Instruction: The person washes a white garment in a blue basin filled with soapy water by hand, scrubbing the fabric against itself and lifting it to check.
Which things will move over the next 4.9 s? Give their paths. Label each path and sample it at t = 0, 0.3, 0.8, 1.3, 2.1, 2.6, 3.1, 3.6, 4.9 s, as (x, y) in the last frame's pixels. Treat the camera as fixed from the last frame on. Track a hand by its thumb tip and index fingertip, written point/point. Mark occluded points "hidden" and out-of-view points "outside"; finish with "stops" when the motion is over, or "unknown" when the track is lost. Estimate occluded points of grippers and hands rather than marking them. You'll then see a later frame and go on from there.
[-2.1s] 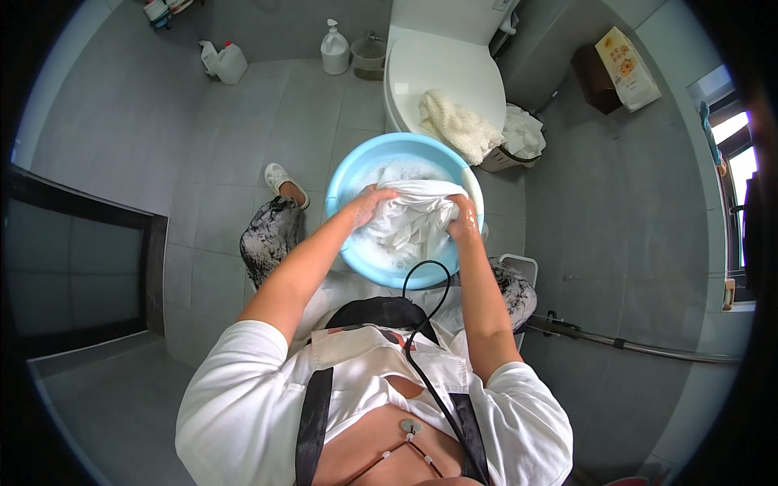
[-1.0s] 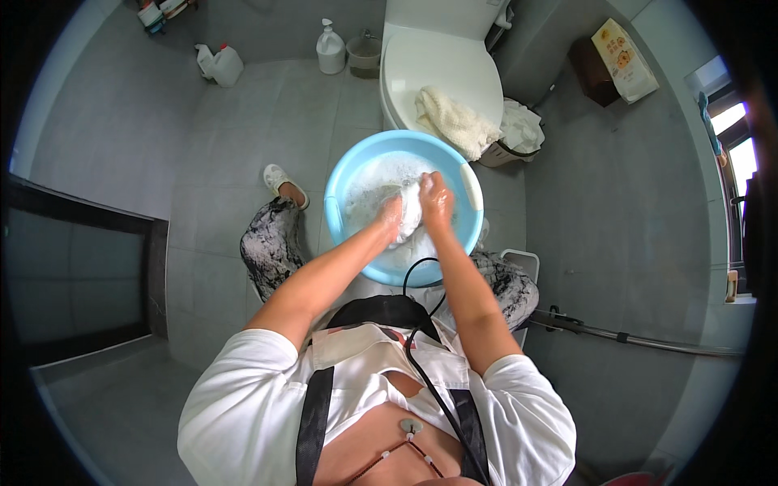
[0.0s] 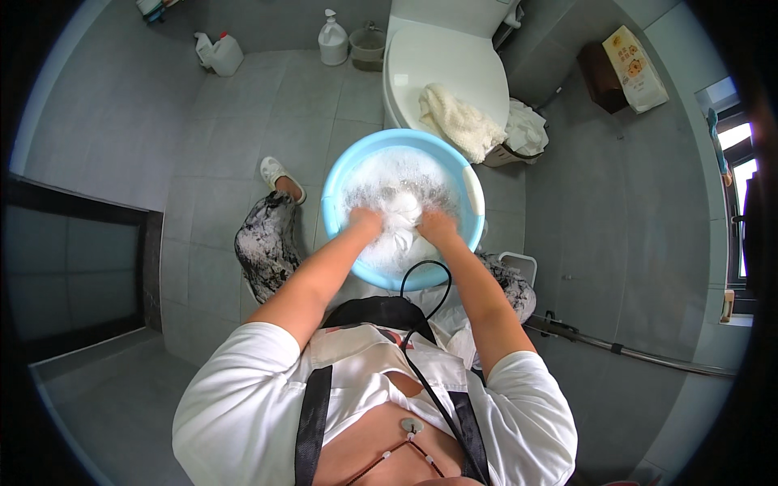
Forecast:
white garment with red tag: (399, 219) (401, 224) (405, 208) (399, 203) (409, 208) (424, 190) (410, 207) (400, 195) (405, 210)
left hand: (376, 229)/(376, 215) (376, 213)/(378, 207) (376, 186)/(385, 179) (394, 178)/(407, 182) (394, 180)/(393, 182) (390, 132)/(405, 147) (399, 169)/(404, 184) (380, 161)/(388, 155) (368, 206)/(375, 200)
right hand: (420, 225)/(424, 209) (432, 223)/(435, 215) (434, 201)/(438, 187) (400, 198)/(406, 182) (437, 183)/(435, 182) (484, 154)/(471, 160) (453, 161)/(445, 162) (426, 218)/(424, 209) (442, 207)/(438, 199)

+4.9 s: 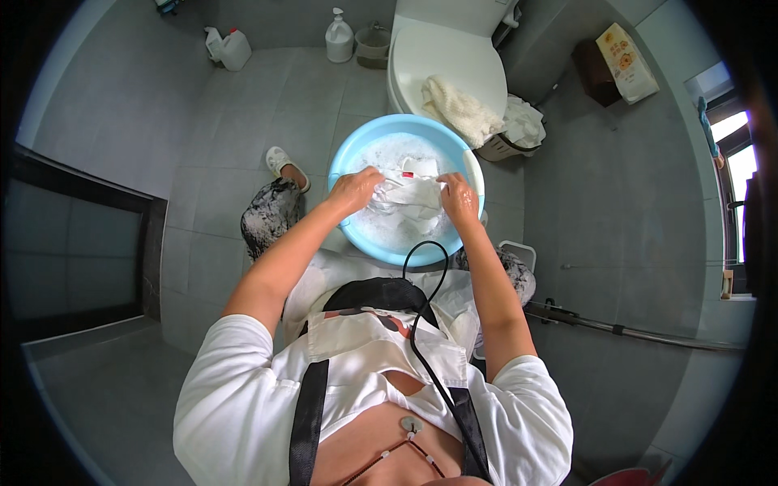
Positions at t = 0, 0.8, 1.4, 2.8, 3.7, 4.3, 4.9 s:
white garment with red tag: (408, 192) (408, 190) (412, 172) (404, 207) (423, 191) (421, 197) (411, 187)
left hand: (372, 188)/(380, 182) (377, 186)/(378, 175) (366, 115)/(374, 114) (386, 181)/(385, 181) (401, 145)/(417, 157) (406, 154)/(419, 165) (383, 144)/(383, 151)
right hand: (444, 190)/(440, 183) (429, 211)/(426, 207) (465, 180)/(464, 175) (428, 183)/(428, 188) (410, 168)/(414, 165) (411, 165)/(419, 157) (447, 157)/(442, 158)

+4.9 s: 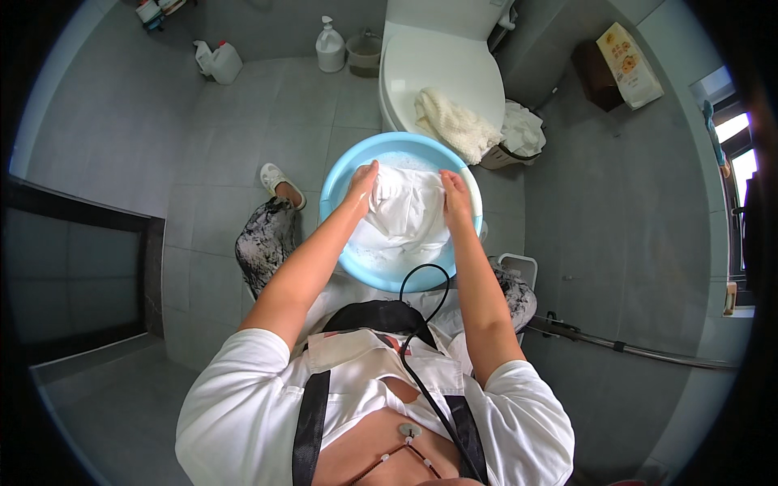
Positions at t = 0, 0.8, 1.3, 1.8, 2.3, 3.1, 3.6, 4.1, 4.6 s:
white garment with red tag: (406, 207) (398, 215) (413, 221) (412, 227) (407, 206) (392, 224) (403, 206) (406, 218) (401, 206)
left hand: (376, 163)/(376, 168) (379, 177)/(385, 178) (401, 165)/(416, 176) (407, 175)/(419, 182) (370, 164)/(380, 172) (380, 188)/(381, 185) (399, 166)/(408, 169) (404, 170)/(416, 181) (382, 162)/(382, 146)
right hand: (443, 174)/(438, 174) (429, 196)/(429, 193) (402, 192)/(412, 186) (422, 174)/(428, 169) (442, 185)/(443, 182) (423, 208)/(424, 204) (403, 203)/(403, 198) (404, 191)/(407, 185) (443, 177)/(448, 168)

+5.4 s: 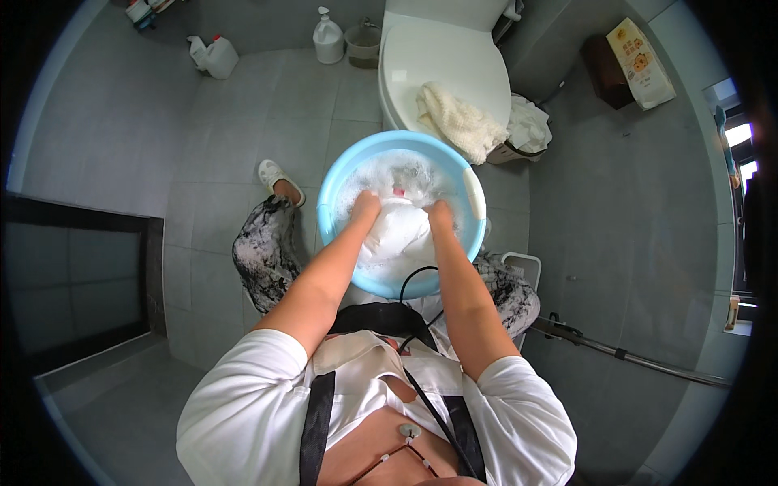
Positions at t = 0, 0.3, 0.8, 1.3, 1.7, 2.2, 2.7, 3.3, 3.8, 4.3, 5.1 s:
white garment with red tag: (397, 227) (401, 230) (417, 221) (412, 214) (413, 197) (400, 221) (401, 211) (415, 220) (412, 215) (395, 215) (400, 219)
left hand: (379, 195)/(372, 197) (386, 184)/(384, 182) (399, 168)/(411, 177) (406, 171)/(416, 176) (378, 141)/(385, 139) (368, 201)/(382, 186) (374, 184)/(375, 176) (406, 175)/(418, 183) (402, 183)/(412, 189) (388, 205)/(384, 178) (383, 183)/(378, 174)
right hand: (420, 206)/(431, 207) (430, 199)/(432, 193) (405, 190)/(407, 198) (447, 176)/(439, 184) (488, 155)/(476, 167) (438, 218)/(449, 194) (443, 211)/(447, 200) (404, 191)/(409, 192) (438, 174)/(439, 182) (410, 206)/(420, 186) (430, 201)/(436, 193)

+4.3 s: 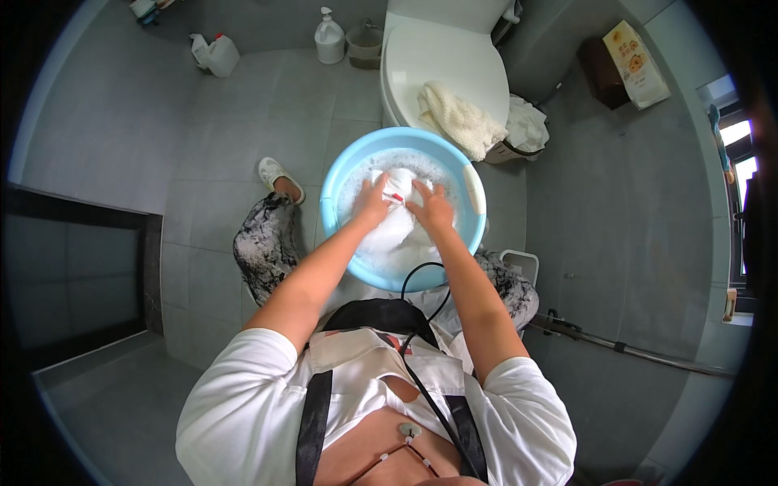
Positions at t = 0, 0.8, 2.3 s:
white garment with red tag: (395, 211) (400, 215) (420, 225)
left hand: (388, 201)/(384, 175) (383, 179)/(378, 171) (412, 181)/(420, 192)
right hand: (410, 203)/(420, 183) (429, 198)/(436, 190) (419, 173)/(417, 179)

